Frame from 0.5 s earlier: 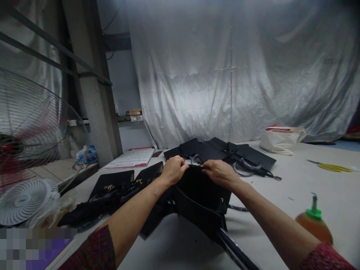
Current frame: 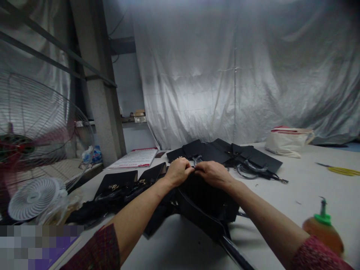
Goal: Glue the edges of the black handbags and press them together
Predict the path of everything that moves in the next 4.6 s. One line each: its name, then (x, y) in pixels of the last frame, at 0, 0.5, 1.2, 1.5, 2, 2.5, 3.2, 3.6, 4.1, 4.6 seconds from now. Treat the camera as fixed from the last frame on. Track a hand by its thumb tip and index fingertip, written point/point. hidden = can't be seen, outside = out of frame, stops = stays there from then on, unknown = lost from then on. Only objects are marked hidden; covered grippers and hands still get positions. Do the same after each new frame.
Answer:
black handbag with gold clasp: (208, 202) (216, 205) (216, 205) (215, 205) (214, 207) (214, 208) (211, 209) (213, 185) (243, 207) (217, 209)
left hand: (193, 168)/(189, 170) (189, 185)/(186, 170) (189, 173)/(186, 174) (188, 173)/(186, 175) (184, 183)/(180, 171) (185, 177)/(184, 176) (187, 175)/(187, 177) (165, 154)/(166, 152) (194, 209)/(188, 191) (181, 186)/(184, 177)
right hand: (199, 171)/(198, 172) (204, 173)/(205, 177) (203, 174)/(205, 179) (202, 174)/(199, 173) (193, 171)/(191, 173) (192, 172)/(191, 174) (193, 175)/(188, 175) (226, 151)/(219, 150) unknown

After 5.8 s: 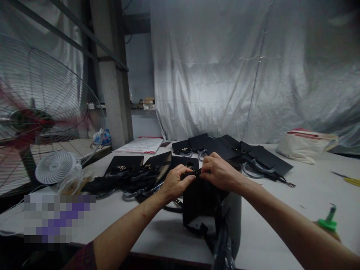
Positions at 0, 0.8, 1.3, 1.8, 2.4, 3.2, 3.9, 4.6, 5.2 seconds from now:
black handbag with gold clasp: (213, 208) (217, 203) (216, 203) (216, 203) (218, 201) (217, 201) (216, 199) (218, 197) (219, 198)
left hand: (194, 177)/(195, 176) (197, 173)/(195, 179) (196, 173)/(194, 179) (198, 170)/(197, 171) (208, 169)/(203, 172) (208, 169)/(204, 172) (219, 170)/(218, 171) (208, 165)/(208, 167) (212, 166)/(216, 163)
right hand: (200, 176)/(204, 179) (220, 172)/(224, 174) (218, 169)/(221, 171) (218, 167)/(219, 168) (229, 170)/(230, 172) (232, 165)/(232, 166) (232, 165)/(232, 166) (233, 156)/(234, 157) (228, 166)/(227, 168)

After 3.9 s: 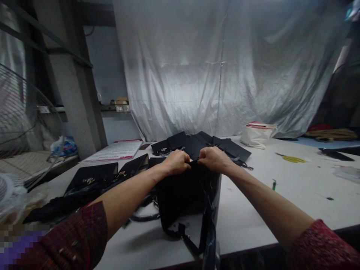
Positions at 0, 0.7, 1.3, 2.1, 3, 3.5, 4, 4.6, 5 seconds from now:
black handbag with gold clasp: (188, 197) (191, 194) (192, 195) (191, 194) (188, 191) (189, 189) (187, 191) (185, 192) (184, 193)
left hand: (190, 168)/(190, 168) (181, 164)/(181, 165) (184, 164)/(189, 160) (178, 159)/(176, 160) (177, 161)/(177, 158) (174, 158)/(175, 159) (175, 157)/(175, 158) stops
right hand: (201, 161)/(201, 162) (201, 152)/(203, 154) (199, 162)/(197, 164) (199, 155)/(202, 155) (207, 174)/(207, 168) (208, 168)/(208, 165) (207, 164)/(206, 166) (196, 162)/(197, 162) (187, 160)/(188, 161)

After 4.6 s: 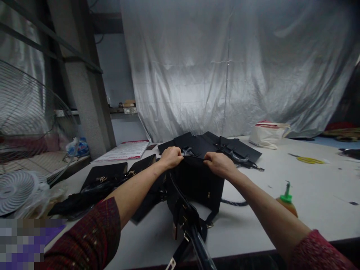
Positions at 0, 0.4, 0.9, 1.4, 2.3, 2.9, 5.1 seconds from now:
black handbag with gold clasp: (194, 191) (193, 192) (195, 193) (201, 193) (202, 193) (202, 194) (191, 212)
left hand: (181, 157)/(181, 159) (181, 158)/(180, 159) (182, 158)/(181, 159) (182, 170)/(182, 162) (185, 163)/(185, 165) (188, 162)/(188, 163) (178, 221)/(172, 202)
right hand: (204, 162)/(204, 162) (195, 160)/(196, 161) (189, 159)/(187, 158) (199, 159)/(197, 161) (194, 162)/(191, 160) (192, 162)/(188, 162) (215, 174)/(213, 174)

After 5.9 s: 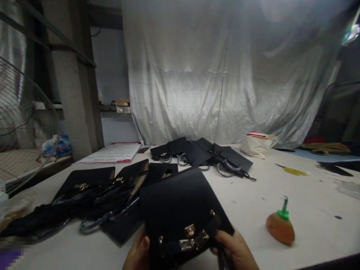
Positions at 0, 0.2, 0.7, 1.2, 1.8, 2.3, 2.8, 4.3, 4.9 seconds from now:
black handbag with gold clasp: (183, 214) (206, 150) (224, 148) stops
black handbag with loose lining: (165, 171) (165, 171) (165, 171) (165, 171) (182, 170) (169, 182) (180, 172) (232, 224) (249, 244)
left hand: (149, 232)/(152, 221) (154, 234)/(157, 227) (164, 249)/(164, 244) (167, 194)/(169, 195) (182, 193)/(184, 190) (161, 211)/(168, 209) (158, 210)/(163, 211) (206, 215)/(195, 184) (190, 252)/(195, 204)
right hand: (211, 228)/(210, 221) (220, 161)/(222, 163) (188, 196)/(188, 195) (192, 210)/(190, 211) (191, 201)/(189, 200) (171, 180)/(172, 182) (191, 167)/(193, 167) unknown

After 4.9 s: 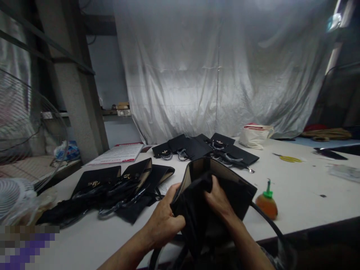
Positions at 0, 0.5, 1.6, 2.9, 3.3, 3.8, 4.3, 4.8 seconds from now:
black handbag with loose lining: (213, 202) (214, 204) (196, 209) (195, 209) (194, 210) (198, 209) stops
left hand: (182, 220)/(186, 188) (177, 222)/(181, 190) (164, 193)/(165, 188) (165, 184)/(169, 186) (170, 181)/(173, 185) (171, 178)/(174, 180) (172, 179)/(175, 181) (183, 173)/(181, 174)
right hand: (200, 191)/(207, 178) (200, 184)/(205, 173) (197, 191)/(190, 186) (178, 170)/(176, 166) (179, 172)/(179, 175) (192, 169)/(188, 164) (190, 168)/(187, 167) (190, 168)/(188, 168)

